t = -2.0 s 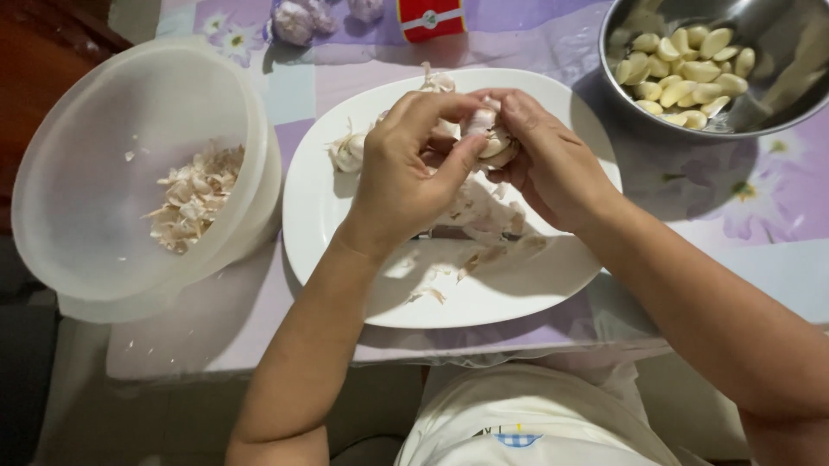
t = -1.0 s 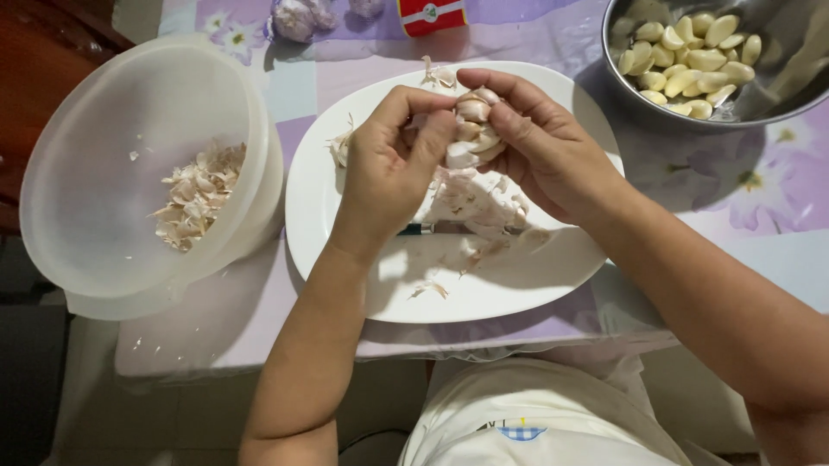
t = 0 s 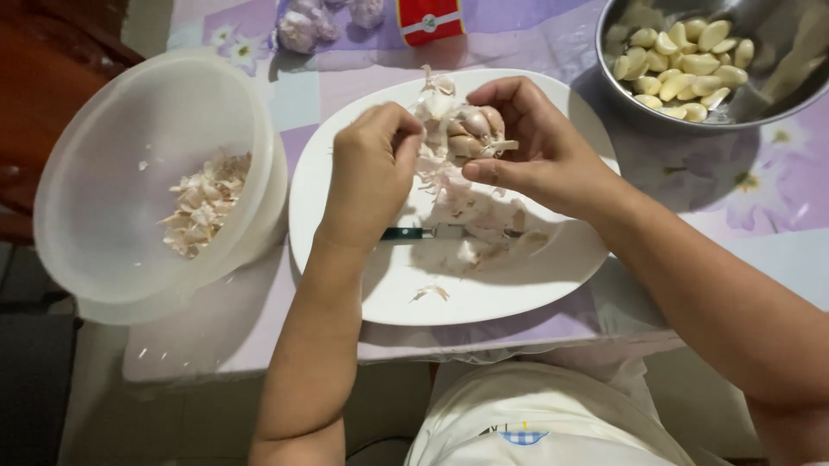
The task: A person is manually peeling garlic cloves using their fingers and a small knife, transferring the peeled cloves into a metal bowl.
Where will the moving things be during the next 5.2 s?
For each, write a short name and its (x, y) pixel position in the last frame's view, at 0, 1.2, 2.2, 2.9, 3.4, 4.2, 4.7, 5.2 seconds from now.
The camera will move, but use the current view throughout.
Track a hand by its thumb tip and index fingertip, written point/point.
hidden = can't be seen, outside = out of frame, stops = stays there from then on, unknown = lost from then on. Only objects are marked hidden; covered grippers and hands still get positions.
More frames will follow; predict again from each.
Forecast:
garlic bulb: (475, 132) (468, 142) (469, 147) (513, 92) (482, 126) (499, 96) (478, 132) (473, 146)
left hand: (409, 136)/(417, 139) (454, 163)/(452, 132) (436, 154)/(441, 85) (489, 206)/(494, 191) (456, 163)/(456, 142) (497, 214)/(498, 197) (439, 158)/(457, 142) (433, 152)/(449, 163)
right hand: (471, 173)/(474, 107) (469, 177)/(456, 110) (471, 172)/(444, 118) (525, 116)/(501, 49) (473, 159)/(467, 98) (514, 98)/(498, 59) (482, 148)/(477, 105) (484, 157)/(468, 122)

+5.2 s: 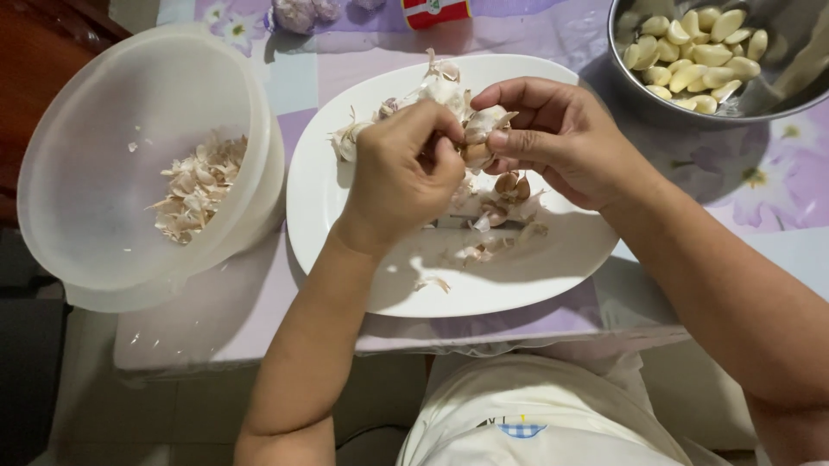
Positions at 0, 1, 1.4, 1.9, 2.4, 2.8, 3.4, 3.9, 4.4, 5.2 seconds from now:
garlic bulb: (482, 133) (488, 130) (486, 130) (511, 94) (489, 126) (513, 80) (481, 121) (480, 125) (475, 117) (485, 117)
left hand: (441, 138)/(457, 150) (463, 151)/(476, 122) (443, 149)/(468, 138) (506, 210)/(503, 191) (454, 138)/(467, 128) (454, 141)/(469, 131) (470, 137)/(474, 93) (457, 159)/(471, 104) (439, 130)/(477, 102) (466, 132)/(466, 90)
right hand: (493, 145)/(476, 108) (475, 154)/(477, 118) (475, 155)/(475, 128) (528, 83)/(524, 65) (484, 136)/(494, 108) (550, 80)/(525, 57) (484, 140)/(487, 106) (466, 142)/(477, 128) (500, 106)/(497, 91) (478, 144)/(481, 106)

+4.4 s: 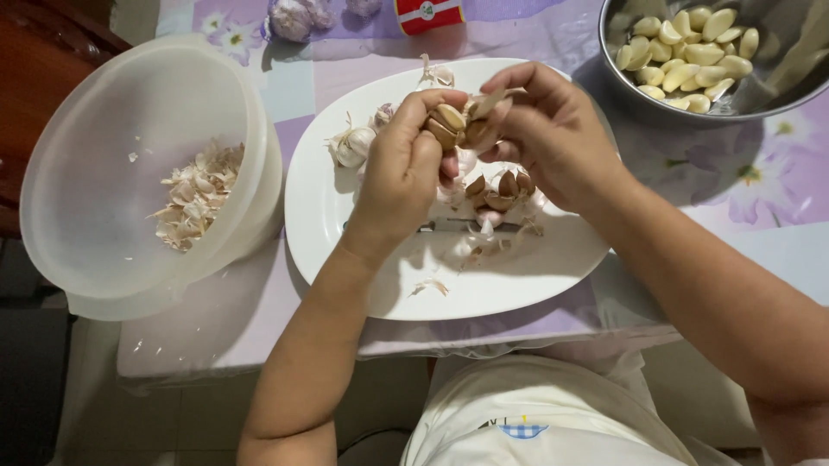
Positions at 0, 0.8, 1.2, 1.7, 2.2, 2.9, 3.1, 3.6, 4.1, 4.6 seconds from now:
garlic bulb: (466, 122) (477, 122) (466, 137) (463, 135) (502, 99) (473, 118) (473, 117) (468, 137) (467, 143) (476, 120)
left hand: (431, 136)/(468, 107) (457, 136)/(456, 95) (453, 161)/(464, 129) (435, 145)/(452, 138) (441, 135)/(452, 142) (456, 128)/(454, 134) (468, 140)/(470, 117) (479, 160)/(461, 137) (486, 157)/(456, 154) (476, 140)/(451, 144)
right hand: (491, 110)/(488, 95) (471, 148)/(472, 111) (466, 154)/(467, 127) (463, 156)/(463, 125) (508, 101)/(511, 75) (470, 141)/(482, 102) (479, 133)/(473, 96) (482, 144)/(461, 116) (479, 144)/(457, 126) (494, 113)/(483, 91)

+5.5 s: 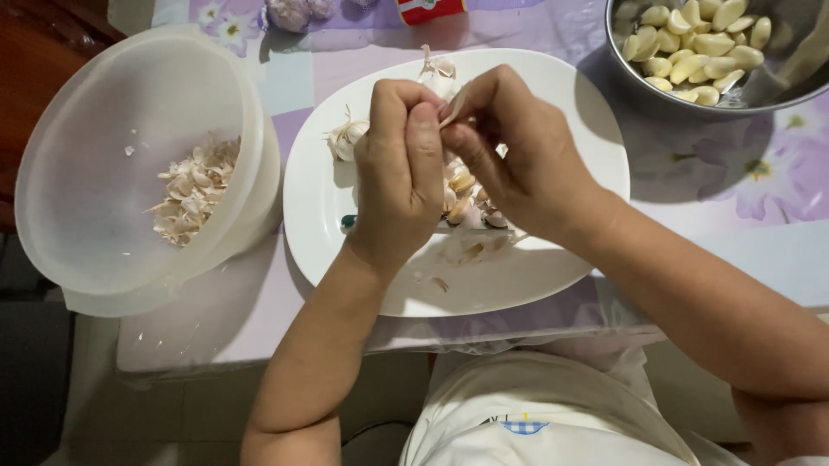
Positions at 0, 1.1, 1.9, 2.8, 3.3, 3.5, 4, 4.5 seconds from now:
small green-handled knife: (438, 224) (438, 224) (438, 224) (438, 224) (438, 224) (438, 224) (425, 227) (391, 198)
handful of papery garlic skins: hidden (442, 127) (356, 87) (151, 168) hidden hidden hidden hidden
left hand: (425, 111)/(438, 117) (442, 155)/(431, 108) (365, 92)/(367, 84) (148, 155)/(136, 126) (154, 171)/(151, 162) (210, 219)/(206, 216) (392, 234)/(416, 227) (392, 218)/(405, 198)
right hand: (453, 133)/(457, 120) (462, 154)/(462, 111) (444, 121)/(425, 73) (433, 135)/(423, 132) unknown

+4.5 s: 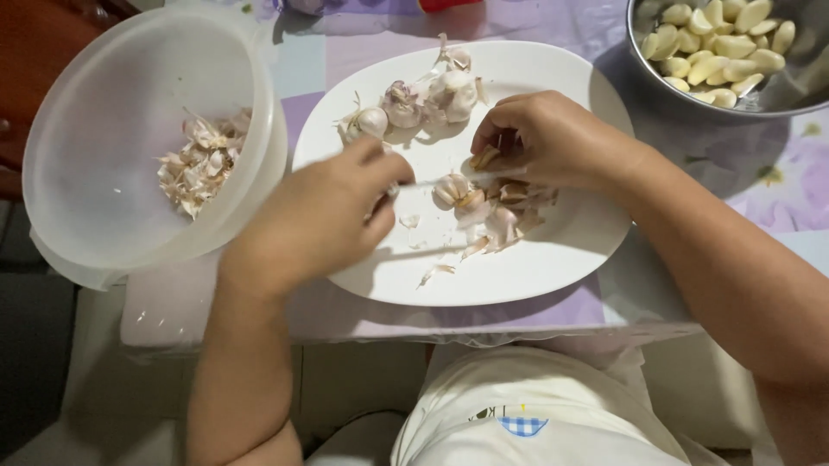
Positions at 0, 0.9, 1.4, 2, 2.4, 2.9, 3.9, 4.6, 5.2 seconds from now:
small green-handled knife: (402, 188) (435, 80) (453, 101) (429, 109) (478, 106) (484, 114) (483, 103) (481, 104) (423, 72)
garlic clove: (483, 158) (467, 101) (465, 112) (499, 104) (510, 71) (506, 78) (507, 79) (503, 85) (502, 104)
left hand: (402, 208)/(415, 188) (461, 122)/(460, 117) (469, 137)/(471, 141) (462, 133)/(463, 135) (474, 121)/(485, 85) (490, 131)/(500, 79) (482, 118)/(495, 82) (480, 122)/(494, 85) (433, 88)/(436, 46)
right hand: (496, 168)/(476, 159) (468, 121)/(465, 93) (461, 125)/(465, 106) (502, 74)/(501, 75) (515, 72)/(507, 48) (512, 76)/(497, 57) (517, 80)/(523, 61) (518, 76)/(511, 49) (510, 110)/(490, 64)

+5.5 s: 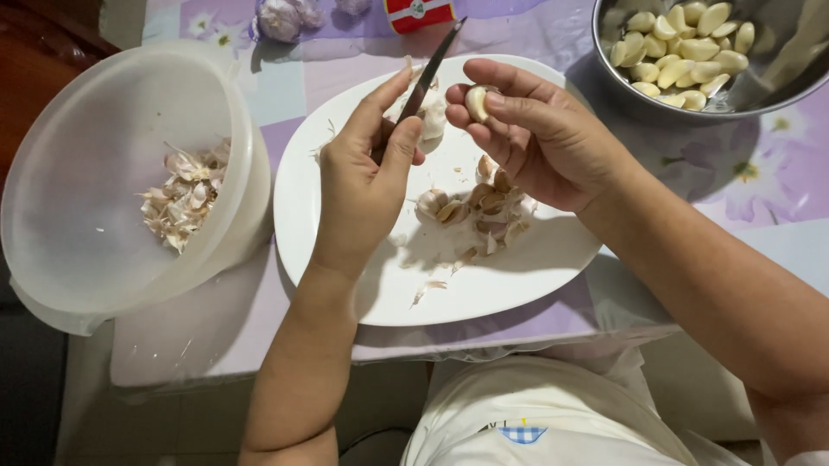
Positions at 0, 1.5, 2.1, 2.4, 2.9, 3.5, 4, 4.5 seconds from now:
small green-handled knife: (407, 114) (448, 128) (446, 125) (454, 132) (412, 103) (444, 120) (459, 135) (452, 133)
left hand: (413, 124)/(409, 77) (446, 147)/(459, 100) (449, 149)/(457, 95) (455, 154)/(463, 99) (424, 131)/(417, 72) (448, 146)/(452, 87) (460, 157)/(458, 85) (460, 151)/(460, 91)

